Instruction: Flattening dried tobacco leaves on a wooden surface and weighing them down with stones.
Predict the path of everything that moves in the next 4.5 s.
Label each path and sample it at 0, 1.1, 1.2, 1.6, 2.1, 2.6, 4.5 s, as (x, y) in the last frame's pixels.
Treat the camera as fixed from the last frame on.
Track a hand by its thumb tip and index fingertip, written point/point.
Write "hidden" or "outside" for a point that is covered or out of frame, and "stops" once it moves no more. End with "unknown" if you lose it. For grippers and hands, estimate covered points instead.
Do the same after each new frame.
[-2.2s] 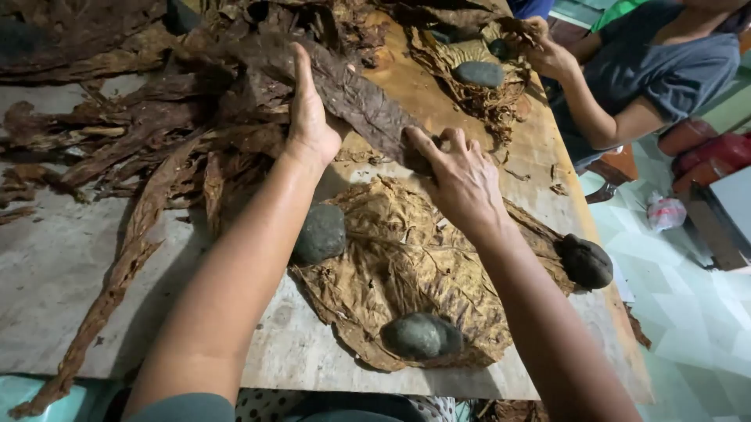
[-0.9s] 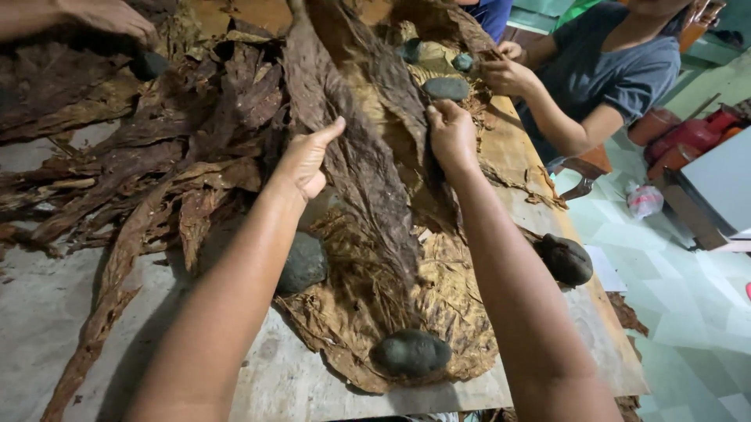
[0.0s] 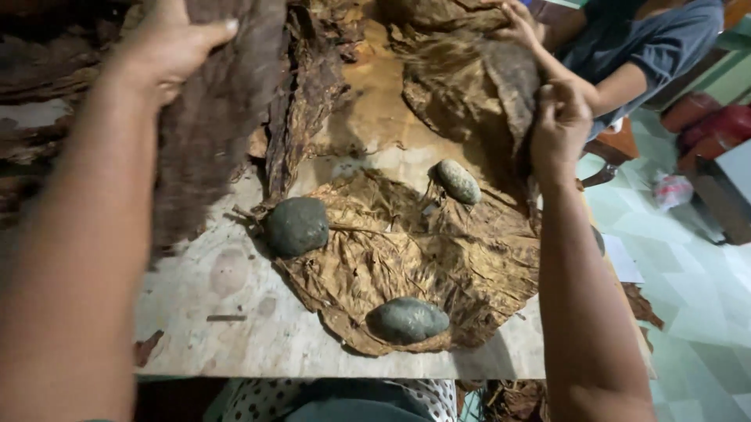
dark brown tobacco leaf: (217, 111) (233, 158) stops
golden tobacco leaf: (475, 88) (448, 95) (438, 94) (446, 86) (456, 98) (480, 96) (414, 159)
left hand: (241, 25)/(236, 2) (441, 40)/(400, 97) (425, 30)/(417, 34) (421, 25)/(390, 78) (375, 34)/(367, 72) (389, 14)/(403, 27) unknown
right hand: (549, 88)/(544, 90) (477, 55)/(485, 41) (468, 59)/(476, 44) (505, 47)/(496, 50) (575, 39)/(571, 47) (618, 44)/(605, 47) (484, 120)/(487, 130)

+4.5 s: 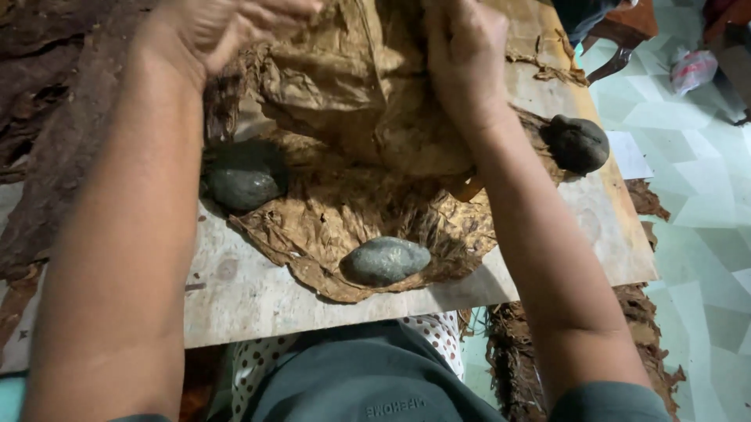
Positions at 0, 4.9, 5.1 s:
golden tobacco leaf: (358, 70) (428, 24) (439, 30)
right hand: outside/(446, 13) outside outside/(496, 6)

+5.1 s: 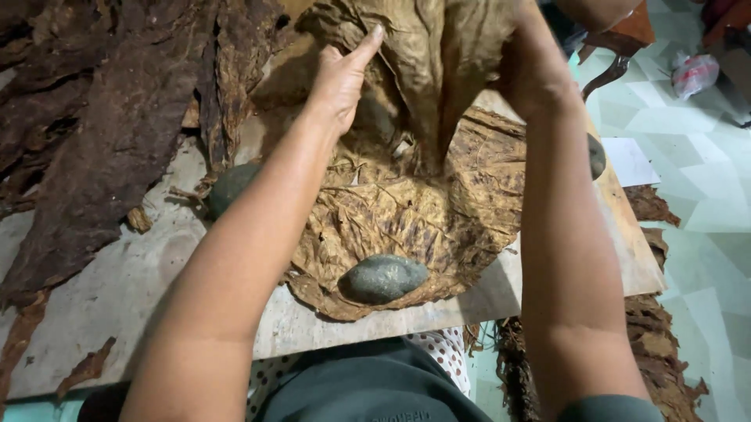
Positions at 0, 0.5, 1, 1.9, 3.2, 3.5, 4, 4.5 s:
golden tobacco leaf: (428, 53) (414, 55) (554, 77) (463, 165) (423, 163) (423, 159) (404, 191) (398, 182)
large dark round stone: (235, 190) (235, 190) (235, 190) (235, 190) (236, 203) (236, 208) (327, 117) (263, 150)
left hand: (386, 31)/(332, 49) outside/(294, 28) (423, 5)/outside (337, 203)/(323, 198) (278, 122)/(282, 120) (258, 111)/(254, 86) (224, 188)/(224, 165) (209, 220)/(213, 175)
right hand: (499, 5)/(481, 29) (538, 14)/(537, 16) (726, 180)/outside (411, 182)/(405, 171) (240, 230)/(216, 164) (254, 237)/(207, 170) (324, 131)/(298, 97) (249, 181)/(234, 128)

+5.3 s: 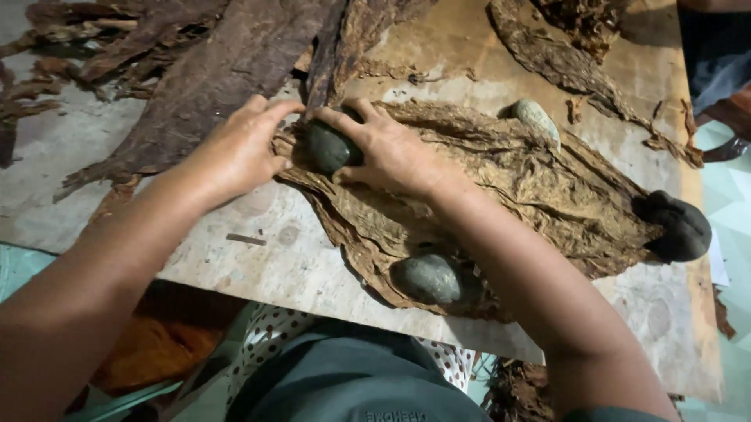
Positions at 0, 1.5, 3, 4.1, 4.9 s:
golden tobacco leaf: (481, 188) (469, 180) (485, 193) (491, 191) (463, 186)
pale speckled stone: (534, 123) (534, 123) (618, 134) (620, 149) (620, 149)
left hand: (284, 170)/(300, 111) (337, 177)/(344, 123) (504, 115)/(492, 115) (490, 103)/(487, 102) (479, 105)/(463, 97)
right hand: (340, 184)/(321, 112) (460, 82)/(461, 81) (592, 129)/(609, 114) (449, 232)/(437, 184) (478, 153)/(490, 121)

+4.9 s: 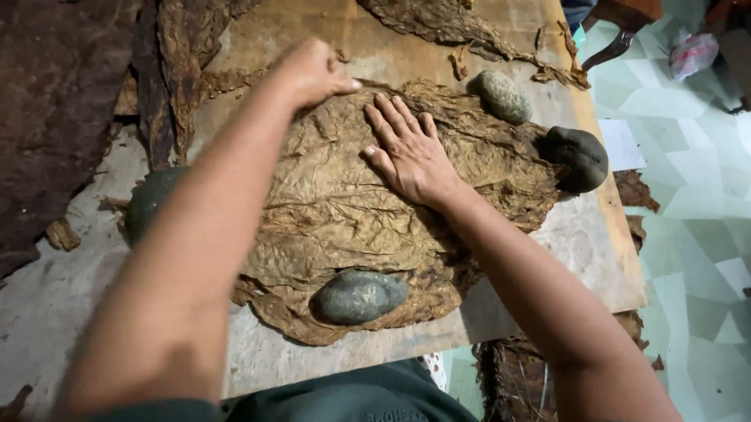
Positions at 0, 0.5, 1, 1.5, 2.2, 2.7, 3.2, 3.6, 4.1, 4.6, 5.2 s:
golden tobacco leaf: (358, 188) (359, 191) (373, 197) (373, 197) (373, 197) (373, 197) (373, 197) (375, 200) (368, 210) (375, 207) (398, 201)
pale speckled stone: (503, 96) (503, 96) (503, 96) (492, 86) (355, 97) (372, 109) stops
grey-green oval stone: (360, 297) (360, 297) (360, 297) (360, 297) (360, 297) (350, 302) (586, 287) (599, 319) (407, 307) (357, 310) (390, 317)
left hand: (352, 89)/(331, 86) (314, 79)/(287, 91) (357, 138)/(357, 94) (359, 139)/(343, 81) (357, 136)/(336, 67) (315, 237)/(321, 240) (267, 281)/(311, 233) (344, 278)/(358, 274) (343, 347)/(343, 342) (346, 375)/(355, 352) (406, 277)/(408, 276)
right hand: (363, 147)/(368, 104) (364, 150)/(368, 107) (375, 135)/(381, 99) (481, 93)/(502, 69) (348, 120)/(355, 74) (355, 338)/(351, 272) (554, 300)/(563, 268) (622, 353)/(599, 290) (412, 333)/(414, 264) (382, 320)/(374, 266) (496, 249)/(495, 240)

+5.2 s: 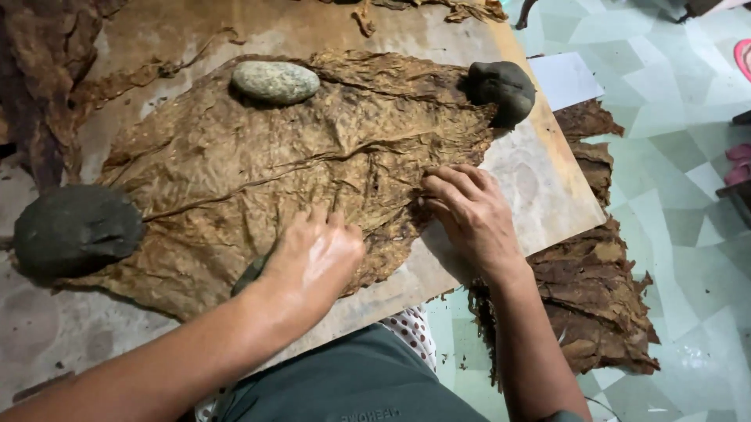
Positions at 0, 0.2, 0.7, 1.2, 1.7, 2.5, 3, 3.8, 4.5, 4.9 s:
golden tobacco leaf: (311, 170) (314, 169) (295, 172) (281, 178) (283, 177) (275, 175) (277, 174) (273, 175) (264, 183) (271, 182)
black lumpy stone: (501, 93) (501, 93) (501, 93) (501, 93) (501, 93) (501, 93) (501, 93) (486, 47) (383, 35) (383, 35)
left hand: (343, 247)/(345, 246) (345, 261)/(351, 256) (382, 228)/(373, 229) (400, 246)/(402, 173) (398, 241)/(402, 172) (403, 241)/(408, 164) (404, 241)/(412, 164) (441, 180)/(430, 106) stops
right hand: (426, 198)/(422, 189) (428, 195)/(425, 193) (428, 120)/(428, 108) (371, 63)/(378, 55) (333, 69)/(339, 61) (378, 73)/(386, 75) (400, 80)/(408, 72) (467, 62)/(484, 22) (484, 89)/(485, 103) (478, 93)/(479, 91)

